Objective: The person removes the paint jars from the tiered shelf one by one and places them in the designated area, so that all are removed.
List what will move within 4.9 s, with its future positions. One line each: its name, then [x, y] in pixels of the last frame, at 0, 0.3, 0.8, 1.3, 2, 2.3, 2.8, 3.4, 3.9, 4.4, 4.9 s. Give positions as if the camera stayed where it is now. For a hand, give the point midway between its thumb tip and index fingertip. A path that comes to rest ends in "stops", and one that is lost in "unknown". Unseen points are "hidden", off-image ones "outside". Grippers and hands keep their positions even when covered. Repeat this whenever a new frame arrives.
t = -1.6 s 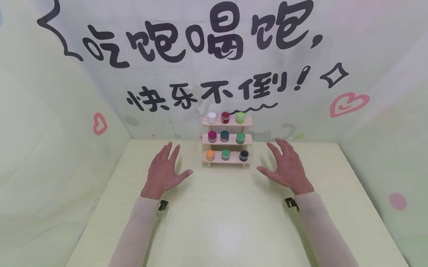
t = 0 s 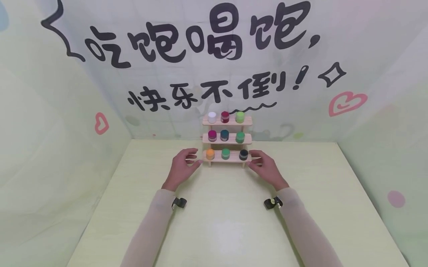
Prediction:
orange paint jar: [210, 154] [210, 154] [210, 153] [210, 154] [201, 156] [196, 158] [191, 165] [186, 170] stops
left hand: [200, 156] [206, 155] [210, 153] [212, 153] [204, 156] [198, 158] [192, 165] [187, 170] [187, 168] [187, 163] [193, 155]

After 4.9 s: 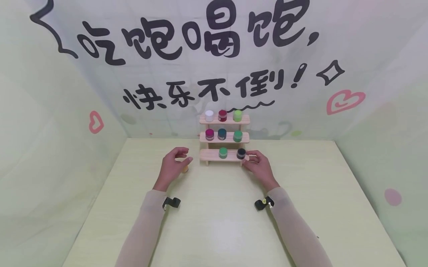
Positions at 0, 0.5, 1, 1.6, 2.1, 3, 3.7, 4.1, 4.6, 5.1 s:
green paint jar: [223, 153] [223, 153] [223, 153] [223, 153] [223, 153] [223, 153] [223, 153] [222, 153] [208, 155] [179, 161]
left hand: [190, 154] [204, 151] [218, 152] [224, 152] [224, 151] [217, 141] [225, 152] [224, 153] [210, 153] [180, 160]

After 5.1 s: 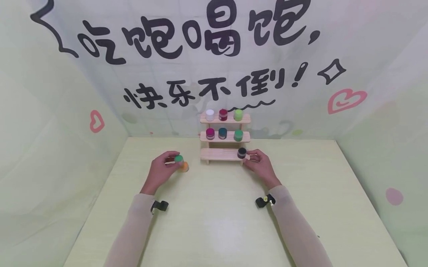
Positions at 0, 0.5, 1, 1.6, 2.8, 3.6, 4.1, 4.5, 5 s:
green paint jar: [179, 160] [168, 168] stops
black paint jar: [241, 153] [241, 153] [241, 153] [241, 153] [242, 153] [239, 153] [224, 154] [200, 155] [166, 154]
left hand: [181, 159] [169, 166] [171, 161] [193, 153] [239, 151] [241, 154] [226, 154] [202, 154] [166, 153]

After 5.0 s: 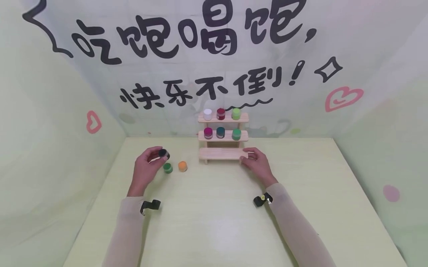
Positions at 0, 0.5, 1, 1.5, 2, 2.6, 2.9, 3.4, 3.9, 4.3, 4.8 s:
black paint jar: [164, 154] [151, 164] [153, 169] stops
magenta paint jar: [208, 133] [208, 133] [208, 133] [208, 133] [208, 133] [208, 133] [208, 133] [208, 133] [200, 140] [189, 153] [179, 176]
left hand: [164, 153] [152, 162] [152, 168] [151, 161] [166, 149] [194, 137] [205, 134] [210, 132] [202, 139] [191, 153] [180, 177]

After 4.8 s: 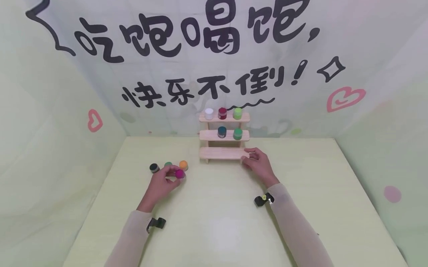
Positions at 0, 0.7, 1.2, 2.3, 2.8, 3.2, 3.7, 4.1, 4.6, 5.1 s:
dark teal paint jar: [222, 132] [222, 132] [222, 132] [222, 132] [222, 132] [222, 131] [221, 137] [211, 144] [188, 154] [172, 171]
left hand: [181, 176] [181, 179] [180, 169] [208, 138] [220, 132] [224, 131] [223, 137] [212, 145] [189, 154] [172, 170]

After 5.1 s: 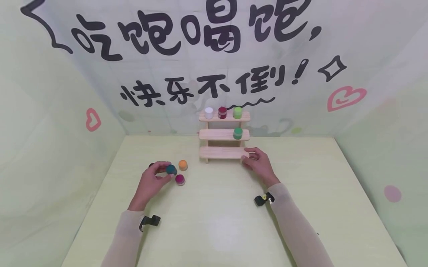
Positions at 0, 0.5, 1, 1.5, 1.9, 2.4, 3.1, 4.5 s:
dark teal paint jar: [171, 171] [167, 180] stops
green paint jar: [237, 133] [237, 133] [237, 133] [237, 133] [237, 133] [237, 133] [237, 133] [225, 146]
left hand: [171, 170] [166, 180] [164, 177] [173, 160] [184, 153] [202, 143] [228, 132] [227, 145]

